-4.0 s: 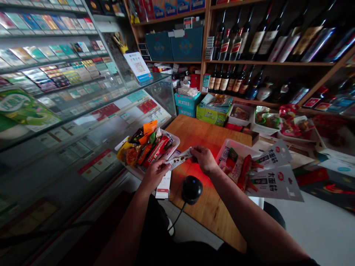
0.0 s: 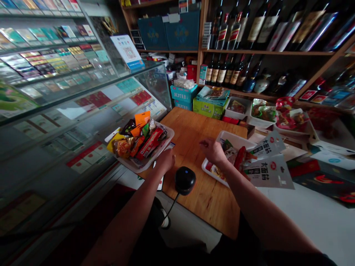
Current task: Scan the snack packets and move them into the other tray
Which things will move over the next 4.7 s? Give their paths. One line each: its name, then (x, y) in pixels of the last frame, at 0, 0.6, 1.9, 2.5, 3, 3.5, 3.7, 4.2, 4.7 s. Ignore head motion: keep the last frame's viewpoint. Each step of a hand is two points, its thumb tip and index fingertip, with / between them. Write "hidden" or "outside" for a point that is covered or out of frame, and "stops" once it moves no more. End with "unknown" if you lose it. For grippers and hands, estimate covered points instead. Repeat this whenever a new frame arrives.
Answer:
slim blue and white snack packet: (169, 147) (181, 150) (184, 184) (185, 187) (188, 189) (185, 187) (183, 193) (193, 199) (183, 195)
right hand: (202, 145)/(199, 144) (191, 151)/(189, 152) (202, 173)/(201, 172) (206, 183)/(203, 181) (207, 182)/(204, 185) (202, 190)/(199, 193) (193, 203)/(192, 206) (201, 184)/(203, 187) (196, 191)/(197, 181)

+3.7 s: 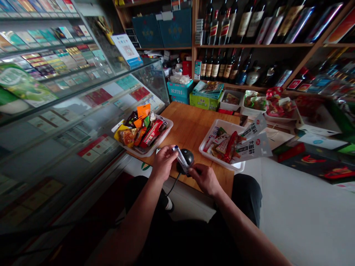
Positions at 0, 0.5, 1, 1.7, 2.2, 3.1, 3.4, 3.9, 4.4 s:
slim blue and white snack packet: (182, 159) (190, 162) (182, 160) (181, 152) (182, 149) (181, 142) stops
left hand: (178, 152)/(177, 148) (190, 166)/(187, 156) unknown
right hand: (190, 168)/(190, 173) (197, 155)/(199, 158) (192, 160)/(194, 154) (192, 149)/(192, 153) (192, 145)/(192, 150) (190, 145)/(189, 143) (192, 142)/(191, 144) stops

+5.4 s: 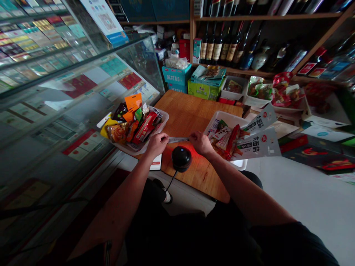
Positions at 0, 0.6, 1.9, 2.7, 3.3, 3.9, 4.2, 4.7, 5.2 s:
slim blue and white snack packet: (179, 140) (182, 139) (178, 146) (185, 141) (186, 138) (187, 143) stops
left hand: (169, 138)/(170, 140) (179, 139)/(179, 140) (173, 143)/(172, 139) (176, 140)/(176, 141) (179, 137)/(179, 138) (180, 142)/(181, 141) (179, 143)/(180, 142) stops
right hand: (190, 138)/(190, 138) (189, 134)/(190, 135) (179, 149)/(180, 151) (188, 142)/(189, 146) (193, 137)/(192, 140) (195, 142)/(194, 143) stops

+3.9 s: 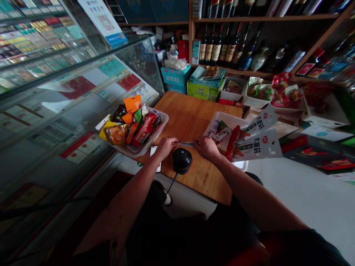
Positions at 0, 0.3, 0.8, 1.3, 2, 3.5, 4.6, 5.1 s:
slim blue and white snack packet: (187, 144) (187, 144) (188, 144) (187, 145) (191, 143) (221, 133) stops
left hand: (180, 144)/(181, 143) (180, 145)/(180, 144) (180, 144)/(181, 144) (180, 146)/(181, 146) (183, 140)/(185, 138) (154, 195)/(156, 198) (135, 159)/(137, 157) (136, 143)/(134, 140)
right hand: (195, 144)/(194, 144) (197, 144)/(196, 145) (196, 143)/(196, 146) (195, 145)/(194, 146) (201, 146)/(200, 149) (206, 183)/(205, 185) (200, 193)/(202, 191) unknown

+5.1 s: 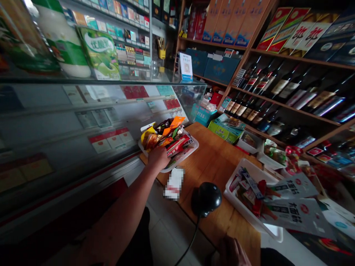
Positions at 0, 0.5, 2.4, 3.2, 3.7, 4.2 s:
long red snack packet: (177, 146) hidden (225, 175) (225, 176) (226, 177) (235, 181)

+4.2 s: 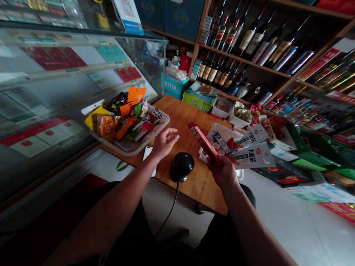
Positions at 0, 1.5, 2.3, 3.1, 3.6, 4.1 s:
long red snack packet: (205, 145) (228, 143) hidden hidden hidden hidden
clear pouch of orange-brown snack: (107, 126) (107, 126) (110, 123) (139, 124) (164, 116) (177, 119)
left hand: (179, 136)/(178, 132) (170, 136)/(170, 137) (104, 124)/(92, 115) (130, 133)/(134, 133) (149, 125)/(152, 124) (162, 126)/(166, 128)
right hand: (217, 156)/(215, 153) (219, 144)/(221, 145) (120, 122)/(120, 122) (133, 120)/(130, 128) (160, 129)/(162, 128) (179, 122)/(181, 127)

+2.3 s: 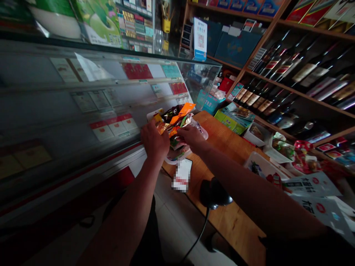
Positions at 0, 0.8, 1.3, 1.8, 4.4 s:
clear pouch of orange-brown snack: (163, 129) (189, 137) (216, 136) (228, 142) (263, 177)
left hand: (165, 131)/(159, 122) (188, 146)/(190, 147) (207, 143)/(206, 142) (220, 148)/(219, 149) (227, 162)/(227, 161)
right hand: (177, 132)/(177, 133) (190, 134)/(186, 140) (215, 150)/(214, 148) (234, 148)/(232, 152) (274, 181)/(271, 182)

